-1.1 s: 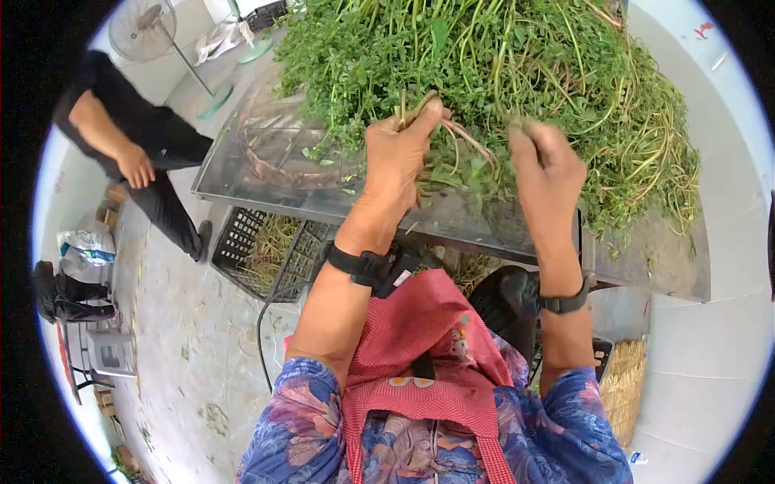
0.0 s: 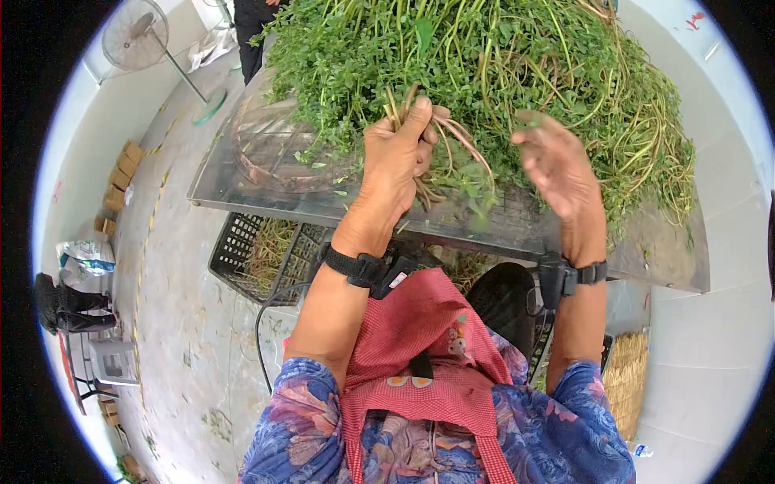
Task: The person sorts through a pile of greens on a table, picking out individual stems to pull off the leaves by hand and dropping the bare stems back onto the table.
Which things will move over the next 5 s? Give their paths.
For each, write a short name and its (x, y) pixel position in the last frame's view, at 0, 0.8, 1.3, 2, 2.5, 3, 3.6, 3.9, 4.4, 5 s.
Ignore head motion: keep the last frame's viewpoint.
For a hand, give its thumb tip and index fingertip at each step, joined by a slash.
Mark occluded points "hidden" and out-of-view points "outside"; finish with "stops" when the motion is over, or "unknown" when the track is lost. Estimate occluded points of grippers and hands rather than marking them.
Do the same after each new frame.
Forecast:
bunch of stripped stems: (415, 131) (410, 130) (427, 136) (406, 129) (416, 130) (421, 147) (448, 155) (467, 159) (433, 145) (448, 154)
leafy green stem: hidden hidden hidden hidden hidden hidden (572, 163) (515, 169) (502, 172) (505, 182)
left hand: (424, 101)/(440, 114) (431, 102)/(436, 107) (455, 116)/(455, 125) (416, 100)/(428, 107) (437, 105)/(446, 119) (425, 102)/(440, 123) (467, 117)/(476, 135) (506, 143)/(500, 145) (462, 117)/(467, 121) (479, 130)/(489, 133)
right hand: (542, 120)/(523, 121) (532, 139)/(518, 132) (471, 144)/(460, 144) (501, 147)/(490, 142) (475, 158)/(468, 163) (608, 163)/(601, 176) (584, 156)/(580, 152) (526, 155)/(524, 152) (551, 134)/(539, 135) (499, 157)/(484, 151)

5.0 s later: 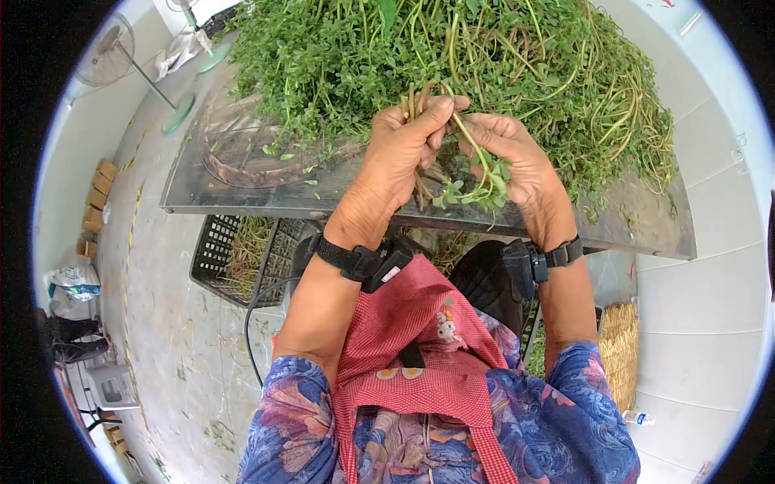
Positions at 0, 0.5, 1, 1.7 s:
bunch of stripped stems: (418, 131) (403, 123) (399, 120) (387, 121)
leafy green stem: (480, 155) (474, 146) (461, 150) (453, 89)
left hand: (448, 103)/(459, 106) (429, 89)/(439, 100) (425, 88)/(432, 93) (397, 70)/(416, 72)
right hand: (471, 130)/(455, 126) (509, 111)/(499, 114) (468, 147)/(454, 158) (566, 108)/(550, 104)

